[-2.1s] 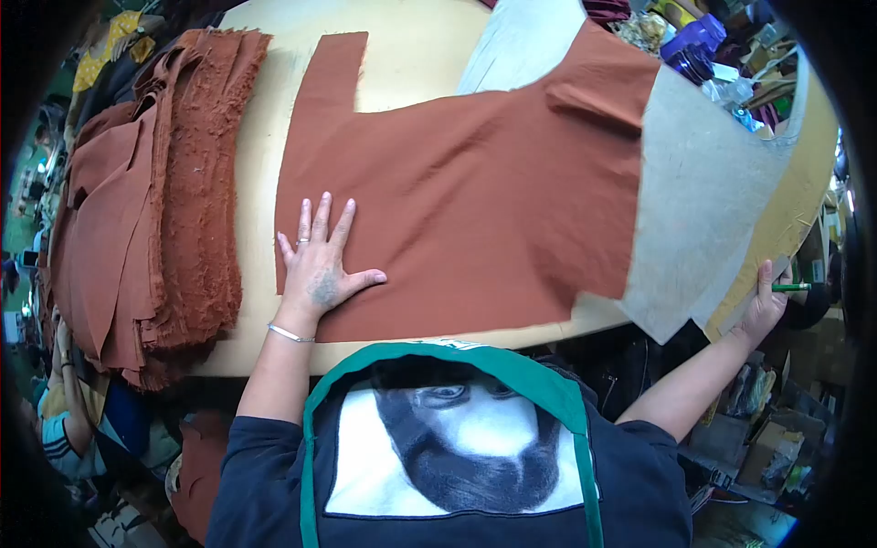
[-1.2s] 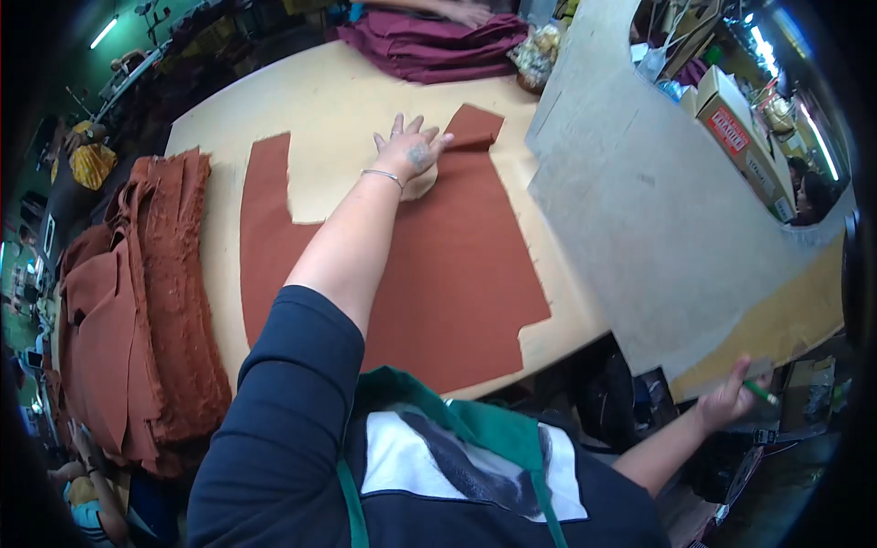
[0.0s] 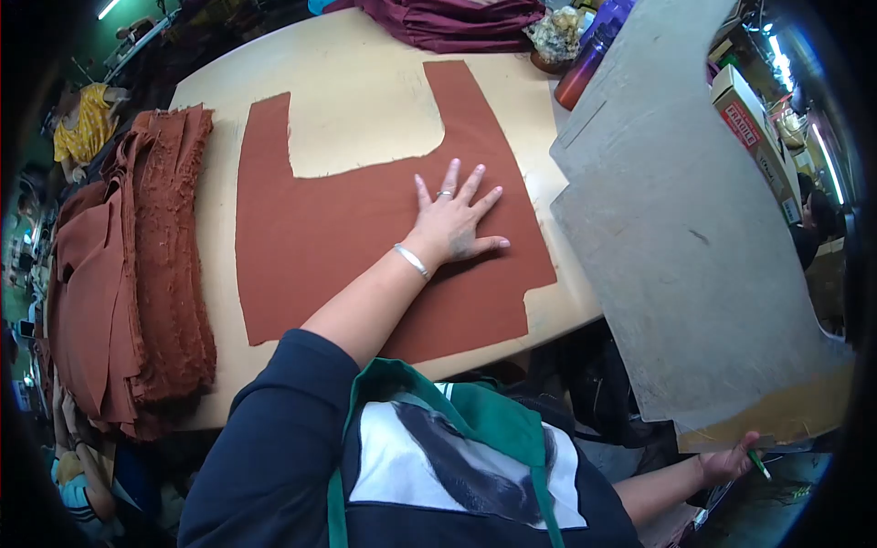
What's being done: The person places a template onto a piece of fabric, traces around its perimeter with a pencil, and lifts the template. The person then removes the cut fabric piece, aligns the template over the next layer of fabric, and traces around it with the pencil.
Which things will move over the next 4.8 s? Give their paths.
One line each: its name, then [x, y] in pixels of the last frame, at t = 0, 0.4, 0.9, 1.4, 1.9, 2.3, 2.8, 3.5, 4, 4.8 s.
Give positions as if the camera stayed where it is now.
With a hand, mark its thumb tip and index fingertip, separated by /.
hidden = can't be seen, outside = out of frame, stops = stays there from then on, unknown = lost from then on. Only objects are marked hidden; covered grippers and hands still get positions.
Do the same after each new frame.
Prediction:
grey bag-shaped template with yellow taped edge: [685, 240] [682, 215] [380, 284] [381, 261] [372, 257] [366, 256] [370, 257] [372, 259] [380, 260] [382, 262]
rust-brown bag-shaped fabric piece: [391, 233] [410, 353] stops
green pencil: [758, 464] [774, 448] [698, 283] [528, 181] [516, 185] [516, 192] [517, 193] [523, 192] [527, 190] [528, 197]
left hand: [504, 245]/[492, 187] [445, 270]/[417, 216] [147, 275]/[217, 242] [236, 255]/[227, 236] [256, 262]/[232, 237] [254, 263]/[225, 235] [256, 265]/[228, 235] [259, 265]/[226, 239] [266, 272]/[243, 239] [256, 278]/[227, 242]
right hand: [756, 440]/[772, 427] [772, 431]/[783, 408] [664, 275]/[667, 249] [513, 193]/[524, 182] [508, 191]/[523, 187] [509, 196]/[527, 182] [511, 196]/[528, 183] [515, 198]/[525, 188] [520, 210]/[524, 189] [519, 216]/[527, 189]

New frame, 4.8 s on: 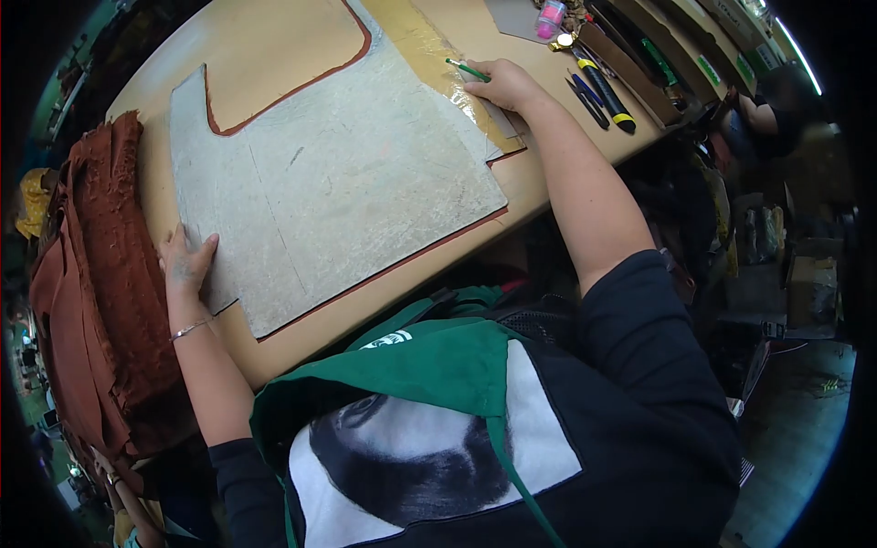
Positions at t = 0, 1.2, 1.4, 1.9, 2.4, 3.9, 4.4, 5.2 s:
grey bag-shaped template with yellow taped edge: [326, 178] [365, 168] [333, 178] [306, 185] [306, 182] [327, 178] stops
green pencil: [470, 71] [472, 70] [474, 70] [484, 67] [483, 67] [487, 58] [483, 62] [479, 66]
left hand: [208, 245]/[173, 221] [345, 100]/[345, 83] [191, 240]/[196, 249] [191, 261]/[185, 255] [200, 246]/[190, 241] [204, 253]/[190, 232] stops

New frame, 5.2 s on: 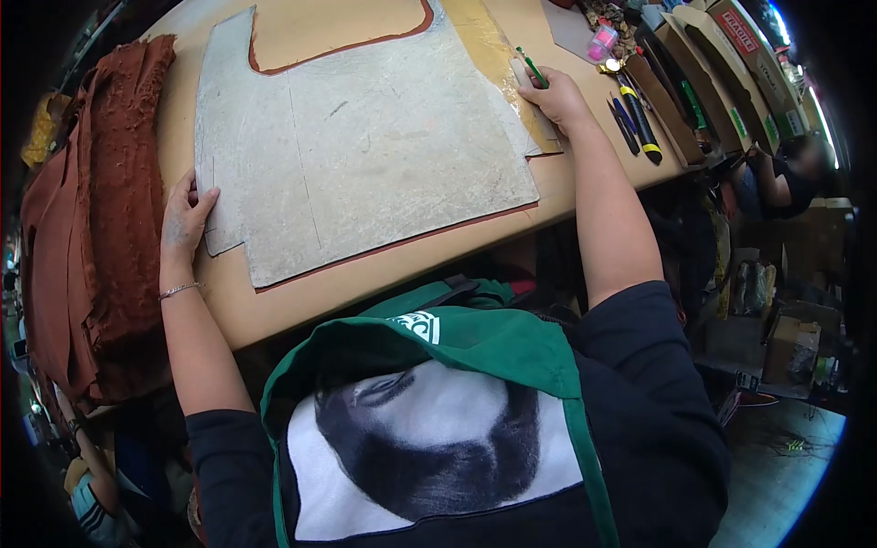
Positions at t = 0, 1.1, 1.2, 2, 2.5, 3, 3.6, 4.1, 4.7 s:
green pencil: [533, 68] [539, 78] [539, 74] [534, 75] [534, 75] [533, 75] [531, 71] [523, 73] [589, 87]
left hand: [215, 190]/[199, 167] [216, 193]/[197, 171] [218, 189]/[194, 168] [217, 193]/[200, 168] [216, 194]/[198, 168] [216, 196]/[197, 169] [215, 197]/[199, 167] [216, 198]/[199, 167] [230, 217]/[212, 184]
right hand: [517, 91]/[527, 80] [523, 94]/[526, 78] [524, 92]/[528, 72] [522, 95]/[528, 75] [522, 93]/[529, 75] [523, 94]/[529, 73] [521, 88]/[519, 67] [518, 89]/[514, 66] [572, 91]/[565, 91]

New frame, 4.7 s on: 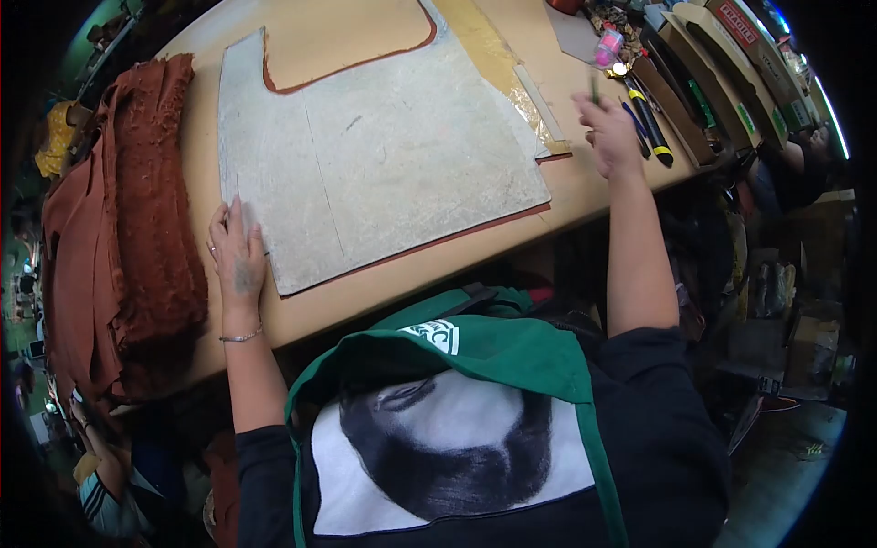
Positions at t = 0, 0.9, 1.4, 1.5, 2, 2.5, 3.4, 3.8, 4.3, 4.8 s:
green pencil: [595, 93] [301, 273] [366, 249] [349, 255] [385, 233] [362, 244] [548, 180] [548, 179] [459, 197] [531, 179]
right hand: [578, 98]/[572, 98] [283, 293]/[288, 286] [345, 266]/[347, 264] [329, 276]/[334, 271] [364, 254]/[366, 252] [346, 267]/[352, 260] [518, 196]/[518, 194] [522, 196]/[524, 193] [439, 224]/[447, 218] [510, 202]/[514, 196]

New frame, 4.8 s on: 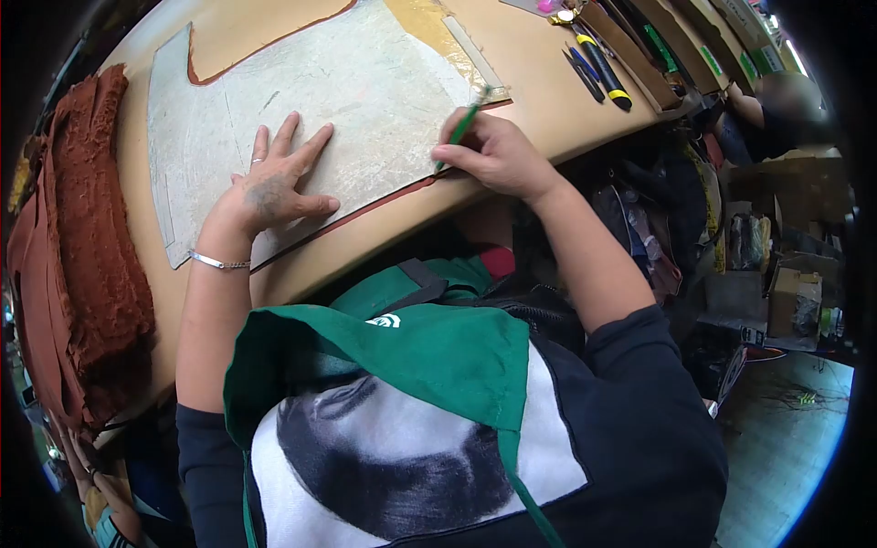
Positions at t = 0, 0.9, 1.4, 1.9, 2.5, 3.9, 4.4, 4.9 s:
green pencil: [462, 129] [434, 150] [312, 200] [557, 97] [520, 80] [506, 87] stops
right hand: [439, 156]/[444, 150] [405, 177]/[412, 171] [298, 232]/[302, 220] [527, 100]/[531, 102] [498, 84]/[500, 87] [479, 94]/[484, 92] stops

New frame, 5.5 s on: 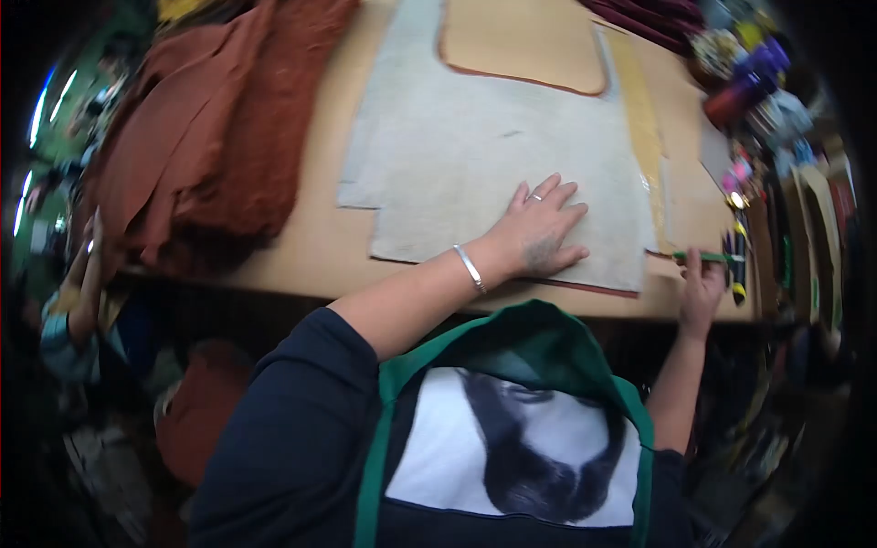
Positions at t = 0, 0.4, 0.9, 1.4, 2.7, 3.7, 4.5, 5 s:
grey bag-shaped template with yellow taped edge: [504, 162] [504, 162] [504, 162] [504, 162] [498, 173] [491, 155] [492, 135] [492, 135]
green pencil: [699, 258] [624, 179] [609, 163] [610, 162] [478, 30] [474, 30] [476, 34] [461, 26]
right hand: [692, 249]/[691, 248] [602, 178]/[604, 178] [600, 151]/[595, 161] [597, 154]/[591, 165] [474, 21]/[463, 35] [469, 20]/[458, 35] [471, 24]/[457, 36] [455, 16]/[446, 27]

